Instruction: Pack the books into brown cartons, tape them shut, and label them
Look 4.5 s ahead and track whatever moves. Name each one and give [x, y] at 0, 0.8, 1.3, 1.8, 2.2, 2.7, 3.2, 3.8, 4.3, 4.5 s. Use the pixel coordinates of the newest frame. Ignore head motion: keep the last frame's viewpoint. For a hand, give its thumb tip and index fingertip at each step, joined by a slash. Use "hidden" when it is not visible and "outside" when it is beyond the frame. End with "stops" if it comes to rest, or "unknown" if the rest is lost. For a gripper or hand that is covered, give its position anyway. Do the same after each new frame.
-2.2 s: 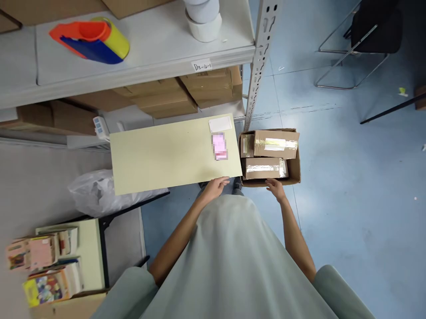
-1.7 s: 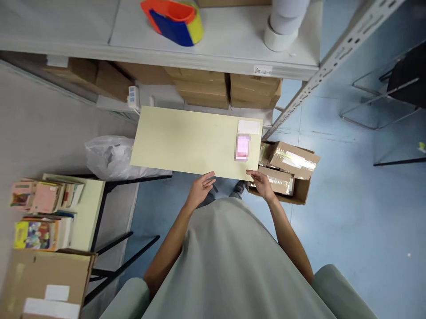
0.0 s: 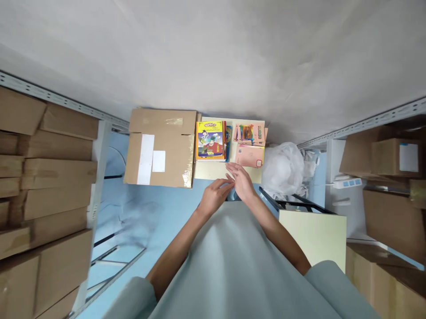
orange book: hidden [200, 144] [198, 142] [207, 144] [315, 245] [365, 307] [351, 292] [365, 289] [354, 281] [347, 287]
yellow picture book: [210, 139] [214, 139] [219, 138] [218, 133] [218, 129] stops
left hand: [230, 186]/[234, 185] [198, 147]/[199, 147] [195, 145]/[194, 145] [190, 149]/[190, 146] [302, 249]/[292, 229] [356, 313]/[343, 286] [343, 287]/[338, 267] [372, 281]/[350, 260] [326, 282]/[326, 272] [335, 263]/[328, 245]
right hand: [232, 169]/[229, 165] [222, 151]/[227, 151] [225, 151]/[231, 151] [233, 164]/[238, 160] [324, 276]/[319, 262] outside/[354, 310] [364, 313]/[343, 305] [376, 317]/[356, 291] [358, 289]/[338, 276] [363, 307]/[339, 287]

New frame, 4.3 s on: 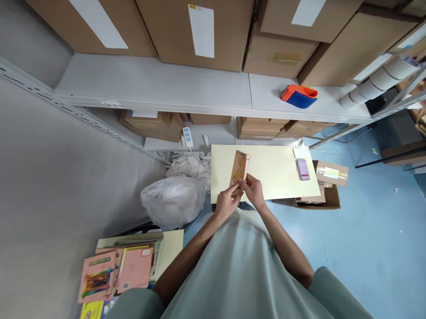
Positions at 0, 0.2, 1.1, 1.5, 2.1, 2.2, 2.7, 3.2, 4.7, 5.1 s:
orange book: [239, 170] [240, 181] [269, 170] [271, 164] [274, 158] [275, 160] [275, 169] [276, 170] [231, 162] [231, 162]
left hand: [244, 191]/[242, 183] [230, 181]/[225, 176] [259, 167]/[261, 169] [264, 168]/[253, 162] [272, 163]/[262, 167] [273, 160]/[263, 166] [276, 163]/[271, 166] [284, 182]/[286, 176] [186, 205]/[173, 205] [175, 203]/[176, 200]
right hand: [237, 177]/[238, 181] [247, 177]/[246, 182] [296, 165]/[293, 166] [300, 164]/[294, 159] [303, 159]/[298, 165] [304, 157]/[299, 166] [297, 161]/[285, 166] [274, 174]/[271, 174] [204, 190]/[207, 190] [195, 190]/[198, 191]

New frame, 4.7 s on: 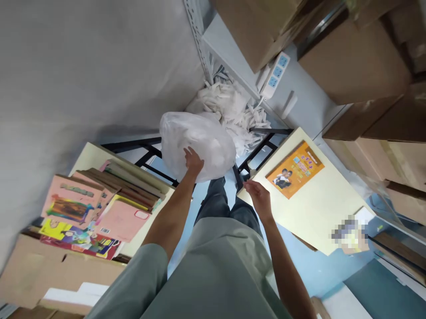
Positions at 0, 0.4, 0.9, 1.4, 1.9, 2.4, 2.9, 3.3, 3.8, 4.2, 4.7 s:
white foam wrapping sheet: [202, 142] [201, 146] [205, 157] [191, 163] [219, 192] [301, 217] [317, 231] [316, 222] [319, 218] [316, 214] [315, 199]
left hand: [204, 159]/[190, 148] [196, 154]/[198, 148] [187, 156]/[185, 143] [187, 176]/[190, 163] [196, 216]/[184, 197] [319, 200]/[284, 169] [288, 183]/[281, 173] [284, 182]/[283, 176] [307, 188]/[297, 184] [298, 189]/[290, 181] [288, 156]/[285, 159]
right hand: [247, 185]/[246, 182] [237, 178]/[236, 176] [219, 169]/[218, 157] [209, 166]/[206, 155] [213, 193]/[243, 98] [384, 212]/[367, 194] [368, 246]/[363, 231] [347, 236]/[343, 227] [335, 223]/[331, 217] [333, 219]/[328, 213] [331, 217]/[327, 215]

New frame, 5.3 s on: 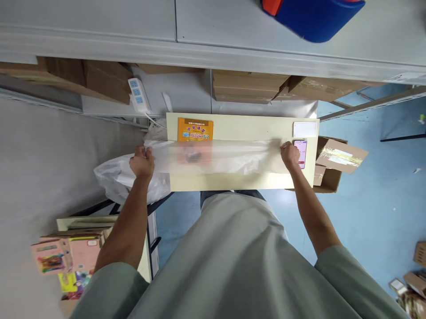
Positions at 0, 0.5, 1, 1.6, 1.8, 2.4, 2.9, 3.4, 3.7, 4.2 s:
orange book: [195, 142] [195, 142] [195, 142] [196, 141] [195, 137] [192, 118] [246, 156] [257, 160] [254, 158] [251, 157]
white foam wrapping sheet: [216, 157] [219, 153] [221, 154] [228, 156] [227, 157] [225, 155] [213, 156] [213, 156] [213, 156] [217, 156]
left hand: [149, 149]/[144, 148] [229, 155]/[220, 143] [200, 159]/[183, 148] [192, 133]/[176, 128] unknown
right hand: [283, 148]/[284, 146] [231, 157]/[233, 145] [258, 165]/[269, 152] [203, 171]/[201, 156] [201, 172]/[201, 158] [199, 173]/[202, 156] [266, 166]/[260, 163] [274, 165]/[268, 168] [274, 166]/[269, 167] [282, 170]/[281, 173]

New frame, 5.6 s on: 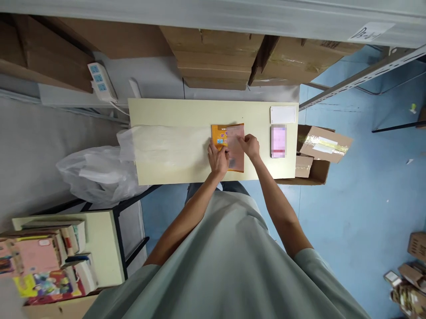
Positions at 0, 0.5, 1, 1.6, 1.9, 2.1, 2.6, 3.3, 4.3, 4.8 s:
orange book: [228, 147] [224, 145] [208, 148] [193, 151] [191, 148] [194, 147] [231, 146] [215, 149] [211, 149] [182, 144]
white foam wrapping sheet: [190, 146] [178, 141] [167, 146] [170, 144] [169, 142] [179, 143] [208, 143] [206, 147] [211, 148] [182, 143]
left hand: [230, 150]/[229, 152] [233, 165]/[235, 157] [207, 167]/[208, 170] [185, 163]/[189, 172] [176, 161]/[172, 156] [175, 152]/[179, 144] [214, 156]/[216, 146] [193, 162]/[191, 150] [201, 153]/[205, 151] [171, 151]/[177, 143]
right hand: [237, 136]/[242, 141] [237, 135]/[235, 125] [215, 137]/[216, 127] [184, 132]/[182, 124] [197, 134]/[199, 122] [211, 152]/[217, 144] [243, 149]/[246, 148] [207, 155]/[207, 150] [229, 155]/[229, 151] [201, 152]/[202, 148]

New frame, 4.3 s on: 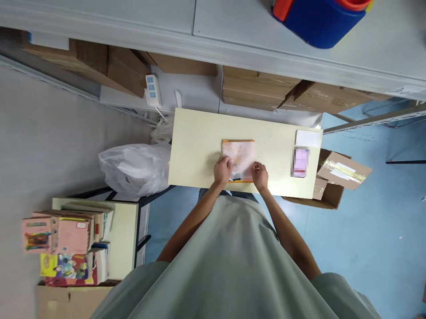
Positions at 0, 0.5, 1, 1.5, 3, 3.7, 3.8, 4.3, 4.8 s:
orange book: [238, 160] [214, 152] [194, 139] [198, 141] stops
white foam wrapping sheet: [238, 159] [213, 151] [194, 138] [197, 140] stops
flattened brown carton with white labels: [72, 302] [72, 302] [72, 302] [72, 302] outside outside outside outside hidden
left hand: [229, 162]/[232, 161] [203, 157]/[209, 150] [189, 151]/[192, 139] [163, 180]/[169, 171] [138, 318]/[125, 309] outside/[129, 316] outside/[130, 318] outside unknown
right hand: [253, 168]/[253, 164] [228, 161]/[229, 157] [213, 150]/[213, 144] [191, 175]/[193, 171] outside outside outside outside outside

